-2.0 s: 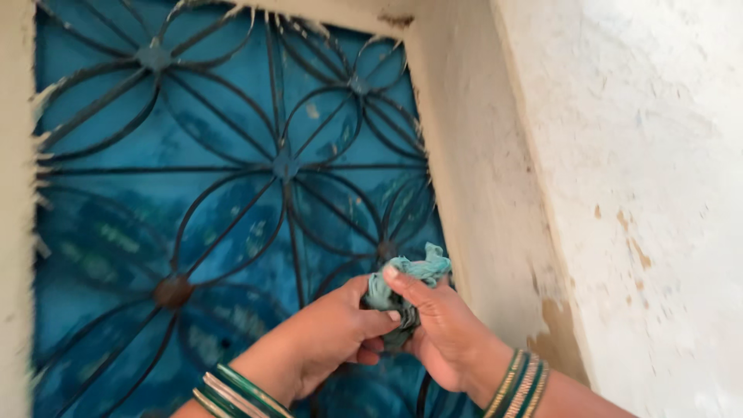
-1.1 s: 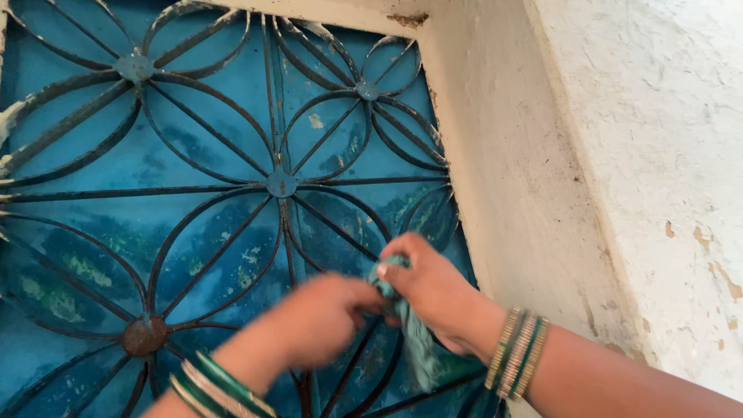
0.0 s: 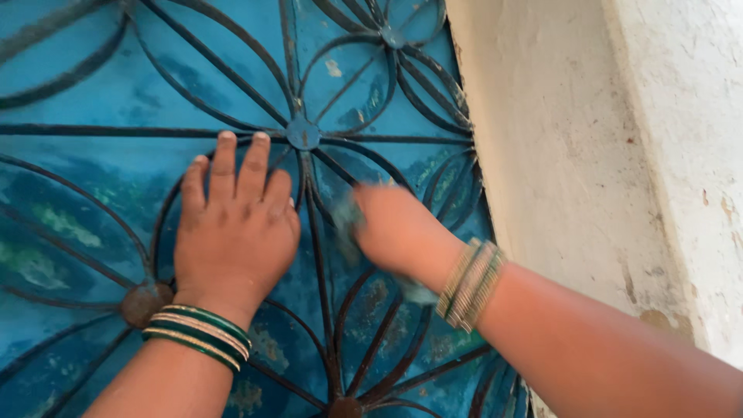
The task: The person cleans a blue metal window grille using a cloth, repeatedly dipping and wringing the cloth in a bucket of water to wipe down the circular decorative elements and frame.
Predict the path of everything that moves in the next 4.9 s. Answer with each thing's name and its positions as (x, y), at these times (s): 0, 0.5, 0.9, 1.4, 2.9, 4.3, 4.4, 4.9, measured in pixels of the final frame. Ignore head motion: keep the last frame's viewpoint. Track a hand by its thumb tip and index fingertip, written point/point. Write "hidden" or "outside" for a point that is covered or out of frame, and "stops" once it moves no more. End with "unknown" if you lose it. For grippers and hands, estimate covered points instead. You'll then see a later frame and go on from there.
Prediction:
teal cleaning cloth: (348, 221) (392, 258) (313, 185) (341, 186) (323, 203) (316, 193) (336, 219) (349, 175)
left hand: (287, 201)/(275, 181) (283, 200)/(270, 187) (282, 198)/(269, 187) (280, 197)/(265, 190) (281, 201)/(267, 191) (275, 220)/(260, 221) stops
right hand: (356, 224)/(353, 210) (418, 261)/(382, 239) (318, 190)/(315, 167) (353, 194)/(342, 180) (337, 217)/(321, 177) (327, 196)/(319, 178) (359, 228)/(336, 205) (372, 174)/(357, 152)

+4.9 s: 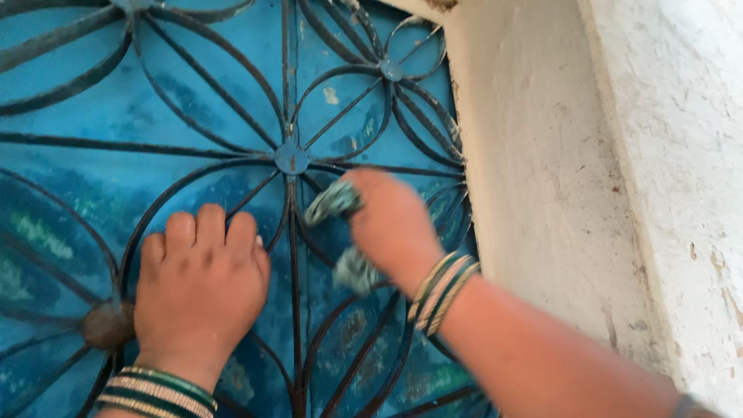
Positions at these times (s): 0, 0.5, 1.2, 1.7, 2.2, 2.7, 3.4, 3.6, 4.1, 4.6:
teal cleaning cloth: (336, 203) (382, 247) (363, 212) (375, 245) (374, 242) (333, 213) (373, 167) (375, 204) (420, 229) (419, 233)
left hand: (255, 244)/(238, 245) (256, 246)/(241, 247) (255, 240)/(238, 241) (255, 242)/(241, 244) (255, 242)/(240, 242) (251, 246)/(232, 247) (329, 242)/(321, 225) (324, 243)/(314, 230) (322, 244)/(309, 233) (325, 247)/(311, 238)
right hand: (359, 203)/(345, 180) (403, 243)/(382, 235) (371, 212)/(362, 203) (391, 243)/(375, 225) (396, 247)/(372, 218) (356, 221)/(341, 195) (394, 177)/(391, 160) (397, 211)/(392, 198) (423, 203)/(412, 190) (428, 208)/(420, 204)

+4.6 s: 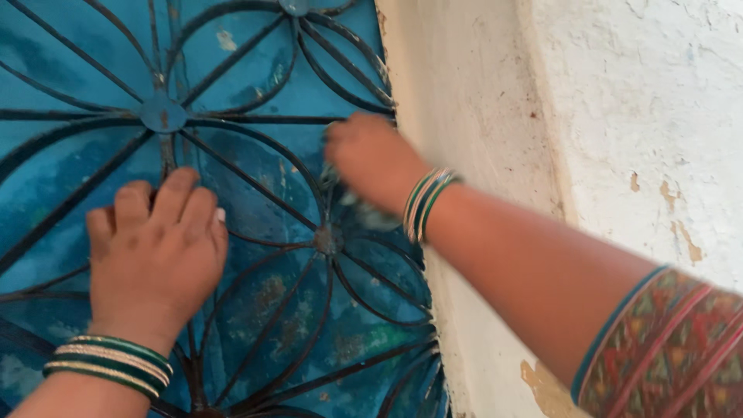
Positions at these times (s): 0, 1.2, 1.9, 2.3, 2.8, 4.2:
teal cleaning cloth: (339, 192) (349, 171) (362, 151) (341, 219) (346, 220) (385, 176)
left hand: (213, 214)/(198, 205) (316, 254)/(321, 210) (317, 264)/(317, 218) (308, 272)/(314, 212) (307, 285)/(311, 219) (297, 296)/(298, 233)
right hand: (347, 164)/(338, 160) (362, 212)/(346, 194) (378, 179)/(367, 170) (359, 231)/(332, 210) (368, 222)/(340, 200) (398, 206)/(386, 198)

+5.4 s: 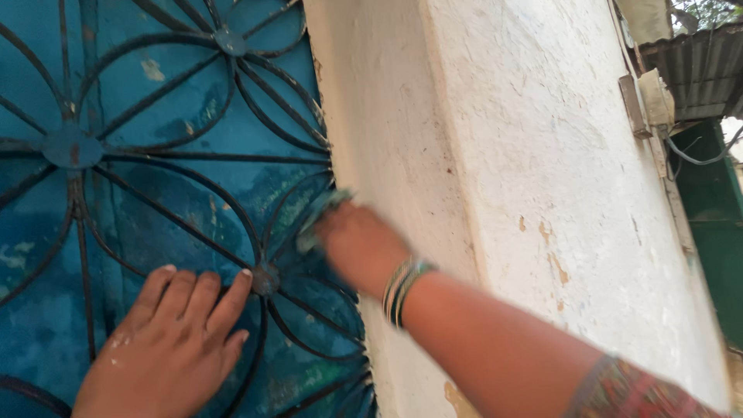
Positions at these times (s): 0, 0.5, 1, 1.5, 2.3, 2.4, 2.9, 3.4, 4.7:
teal cleaning cloth: (318, 217) (299, 247) (301, 234) (345, 294) (304, 305) (314, 300) (305, 303) (333, 314) (286, 304)
left hand: (239, 341)/(237, 277) (236, 335)/(235, 273) (230, 331)/(236, 269) (233, 332)/(236, 270) (226, 327)/(235, 269) (222, 326)/(234, 271) (219, 327)/(235, 272) stops
right hand: (337, 247)/(317, 233) (315, 271)/(289, 251) (320, 265)/(299, 244) (362, 343)/(337, 312) (332, 342)/(310, 309) (334, 337)/(312, 295) (317, 330)/(295, 283) (347, 340)/(328, 314) (309, 323)/(291, 279)

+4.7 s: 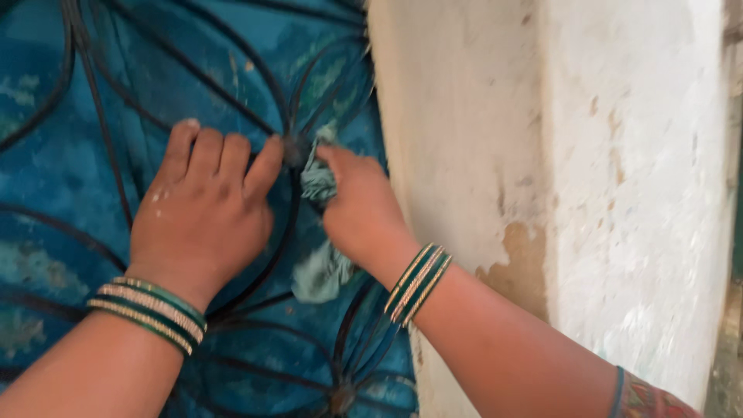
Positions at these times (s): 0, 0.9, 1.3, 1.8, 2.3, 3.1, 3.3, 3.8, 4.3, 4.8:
teal cleaning cloth: (319, 180) (369, 214) (340, 190) (327, 184) (379, 212) (359, 223) (300, 181) (322, 207) (350, 221) (363, 234)
right hand: (343, 201)/(325, 154) (399, 238)/(375, 204) (369, 212)/(343, 167) (354, 199)/(324, 155) (393, 202)/(377, 177) (381, 260)/(361, 232) (324, 192)/(306, 152) (347, 222)/(318, 178) (373, 237)/(345, 211) (388, 260)/(361, 230)

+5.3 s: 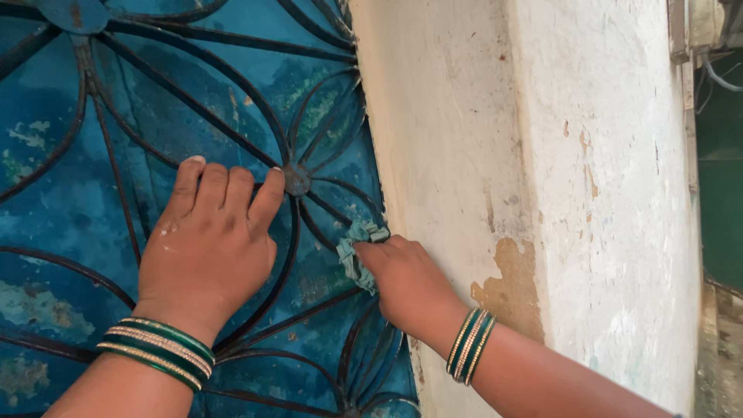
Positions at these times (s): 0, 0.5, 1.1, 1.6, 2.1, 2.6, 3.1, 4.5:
teal cleaning cloth: (359, 250) (313, 245) (336, 269) (371, 283) (329, 272) (284, 303) (310, 296) (303, 318)
right hand: (388, 281)/(355, 246) (340, 279)/(311, 260) (371, 296)/(340, 275) (409, 317)/(394, 304) (367, 297)/(361, 292) (287, 372)/(254, 332) (327, 368)/(291, 323) (329, 364)/(292, 321)

